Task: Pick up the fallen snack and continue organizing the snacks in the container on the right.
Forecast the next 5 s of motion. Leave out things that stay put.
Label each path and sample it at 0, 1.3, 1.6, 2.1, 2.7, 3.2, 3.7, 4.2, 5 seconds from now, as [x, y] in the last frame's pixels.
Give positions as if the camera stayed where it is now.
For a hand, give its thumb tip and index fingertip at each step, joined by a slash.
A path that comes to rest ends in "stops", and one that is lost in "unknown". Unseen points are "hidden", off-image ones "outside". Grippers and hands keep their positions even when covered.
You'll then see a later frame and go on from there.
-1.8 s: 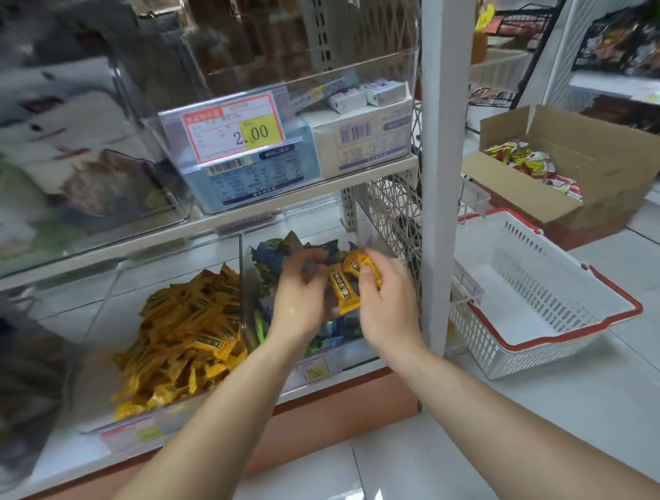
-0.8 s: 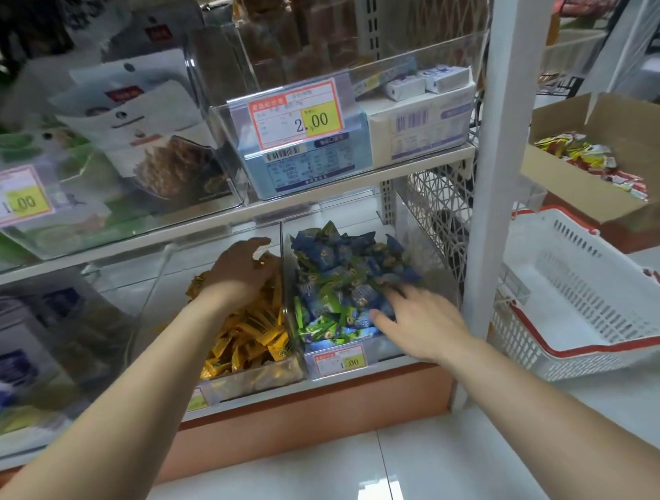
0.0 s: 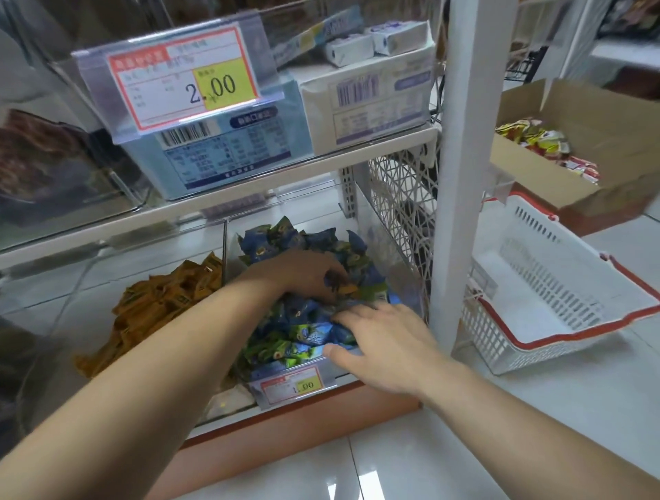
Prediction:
small bunch of yellow snack packets: [345, 289] [339, 275] [354, 275] [337, 229] [358, 269] [360, 287] [366, 276] [248, 304] hidden
left hand: [338, 300]/[348, 279] [346, 276]/[347, 264] [360, 294]/[365, 280] [346, 238]/[349, 223] [360, 302]/[368, 249] [363, 266]/[358, 260] [326, 279]/[324, 251] [258, 320]/[250, 276] [236, 333]/[217, 289]
right hand: [323, 344]/[333, 316] [329, 336]/[336, 311] [329, 334]/[336, 307] [334, 308]/[341, 281] [356, 262]/[351, 256] [356, 292]/[362, 305] [359, 280]/[362, 269] [253, 294]/[259, 286] [256, 342]/[259, 312]

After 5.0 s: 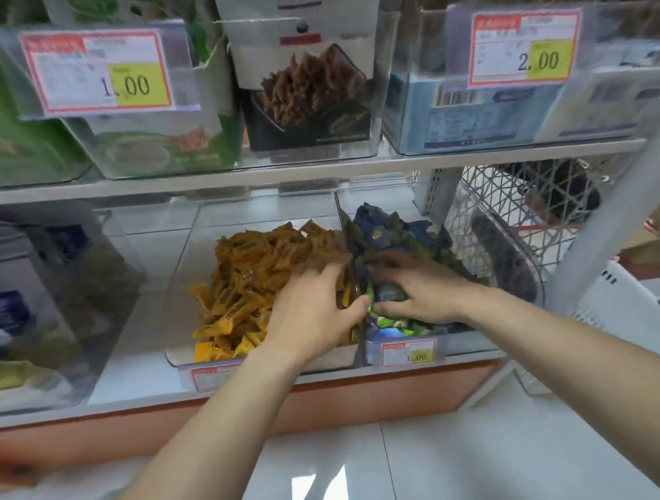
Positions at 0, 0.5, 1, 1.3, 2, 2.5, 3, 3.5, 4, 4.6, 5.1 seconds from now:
small bunch of yellow snack packets: hidden hidden [392, 279] [389, 279] [389, 274] [398, 233] [381, 239] hidden hidden hidden hidden
bunch of yellow snack packets: hidden hidden hidden hidden hidden hidden hidden [389, 283] [388, 278] [422, 244] [387, 238]
left hand: [368, 294]/[346, 251] [366, 296]/[349, 250] [365, 296]/[349, 252] [363, 295]/[349, 252] [368, 291]/[351, 248] [401, 278]/[384, 213] [394, 260]/[383, 224] [373, 280]/[355, 239] [368, 279]/[352, 241] [388, 279]/[383, 237] [404, 237]/[379, 200]
right hand: [370, 308]/[363, 283] [379, 282]/[366, 272] [412, 257]/[413, 254] [405, 303]/[375, 263] [388, 285]/[390, 275] [396, 238]/[403, 226] [407, 237]/[413, 233] [391, 301]/[375, 268] [386, 305]/[372, 275] [423, 267]/[420, 232] [402, 245]/[397, 231]

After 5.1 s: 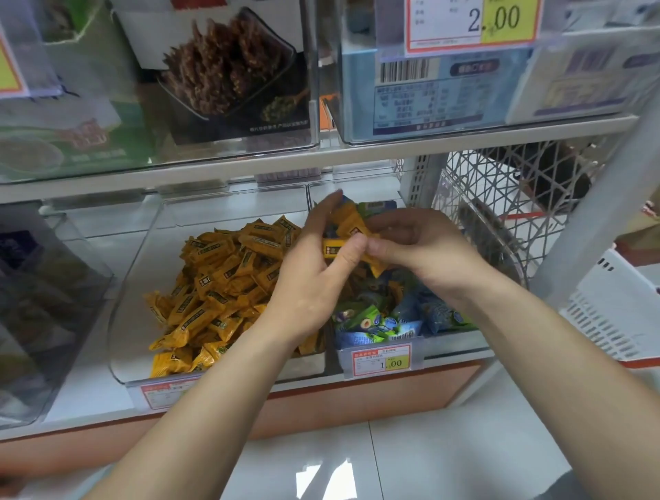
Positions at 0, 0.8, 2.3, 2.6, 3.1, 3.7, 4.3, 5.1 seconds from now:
bunch of yellow snack packets: [351, 237] [273, 256] hidden hidden hidden hidden hidden hidden
bunch of yellow snack packets: hidden [350, 281] [350, 273] [348, 270] [358, 245] [333, 231] [257, 250] hidden
left hand: [366, 236]/[342, 195] [286, 262]/[287, 231] [291, 261]/[288, 243] [295, 261]/[294, 245] [296, 261]/[292, 247] [348, 245]/[332, 199] [271, 250]/[269, 229] [337, 287]/[322, 246]
right hand: [366, 245]/[364, 229] [386, 282]/[381, 279] [336, 297]/[347, 265] [337, 298]/[340, 284] [339, 250]/[351, 250] [352, 214]/[333, 217] [337, 227]/[334, 230] [331, 312]/[332, 295]

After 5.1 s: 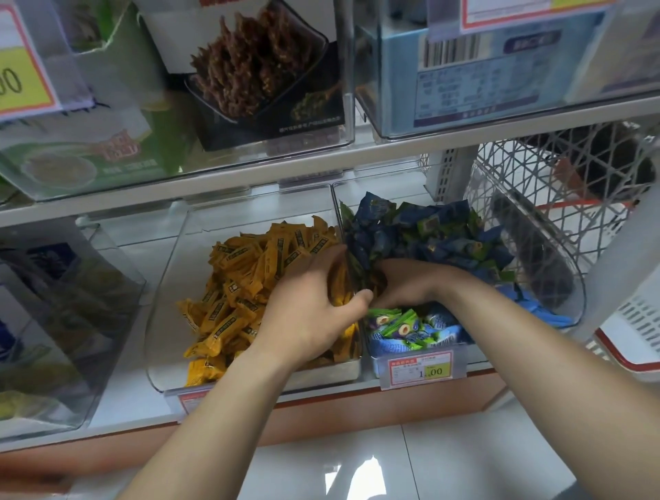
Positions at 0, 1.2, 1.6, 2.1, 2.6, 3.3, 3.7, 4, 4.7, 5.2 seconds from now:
bunch of yellow snack packets: [375, 282] [399, 240] [368, 226] [276, 250] hidden hidden hidden hidden hidden hidden
yellow snack packet: hidden hidden hidden hidden hidden hidden hidden hidden [396, 276] [391, 256]
left hand: [371, 292]/[352, 249] [382, 270]/[352, 221] [348, 238]/[351, 212] [261, 261]/[262, 238] [399, 291]/[403, 268] [395, 272]/[405, 255] [374, 266]/[371, 240] [372, 286]/[362, 243] [377, 284]/[364, 249] [380, 269]/[362, 235]
right hand: [362, 316]/[362, 298] [382, 232]/[394, 238] [381, 217]/[358, 214] [283, 245]/[293, 209] [424, 261]/[423, 250] [448, 300]/[446, 281] [397, 286]/[378, 277] [363, 289]/[382, 295] [395, 261]/[397, 261] [396, 232]/[387, 238]

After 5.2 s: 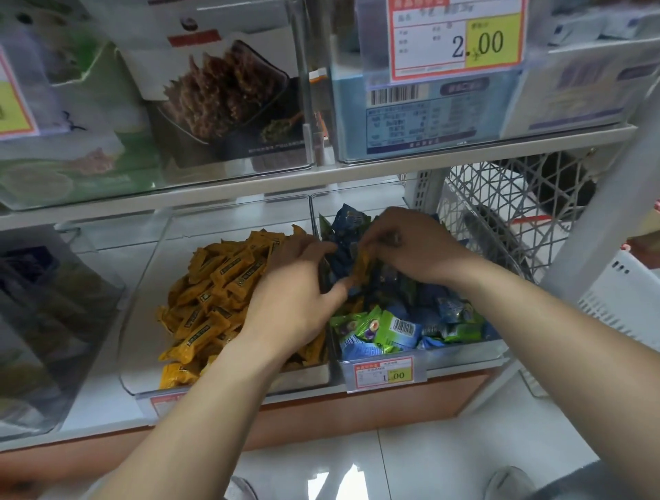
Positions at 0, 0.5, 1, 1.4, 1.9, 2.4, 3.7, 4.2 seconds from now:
yellow snack packet: [361, 266] [299, 249] hidden hidden hidden hidden hidden hidden
yellow snack packet: hidden hidden [327, 252] [303, 254] [309, 258] hidden hidden hidden
green and blue snack packet: [397, 331] [397, 331] [397, 331] [364, 328] [379, 303] hidden hidden hidden
handful of yellow snack packets: hidden hidden hidden hidden [365, 324] [365, 324] [354, 325] [351, 315]
left hand: [350, 278]/[335, 245] [311, 256]/[302, 241] [343, 252]/[335, 242] [310, 254]/[296, 249] [312, 255]/[302, 248] [289, 262]/[291, 234] [346, 336]/[323, 258] [346, 336]/[324, 260]
right hand: [366, 243]/[357, 249] [348, 312]/[344, 310] [344, 237]/[354, 255] [342, 353]/[337, 313] [349, 277]/[365, 277] [363, 245]/[362, 232] [335, 345]/[335, 312] [336, 329]/[335, 309]

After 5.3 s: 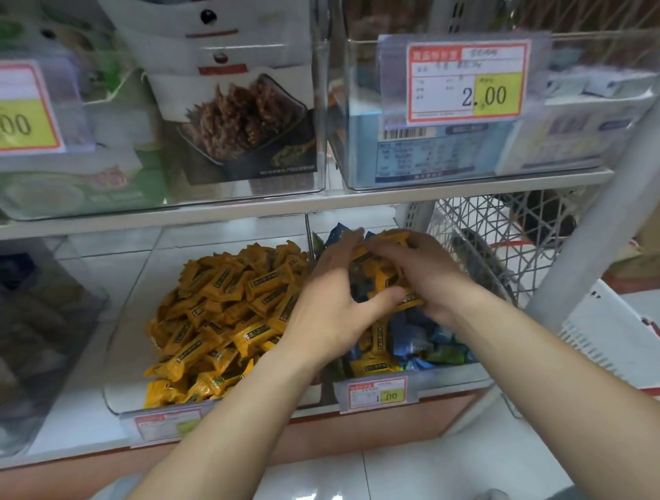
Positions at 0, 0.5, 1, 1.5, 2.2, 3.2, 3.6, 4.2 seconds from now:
handful of yellow snack packets: [385, 271] [258, 251] [235, 276] hidden hidden hidden hidden hidden
bunch of yellow snack packets: hidden hidden hidden [370, 349] [368, 356] [378, 326] [380, 284] [340, 284]
left hand: [402, 291]/[362, 226] [268, 262]/[262, 236] [227, 272]/[218, 253] [344, 319]/[323, 269] [341, 317]/[322, 270] [344, 317]/[320, 267] [364, 294]/[333, 246] [349, 269]/[341, 240]
right hand: [367, 241]/[363, 247] [262, 231]/[264, 238] [258, 286]/[270, 247] [361, 348]/[359, 327] [372, 376]/[368, 350] [357, 324]/[362, 322] [363, 260]/[369, 265] [350, 221]/[330, 238]

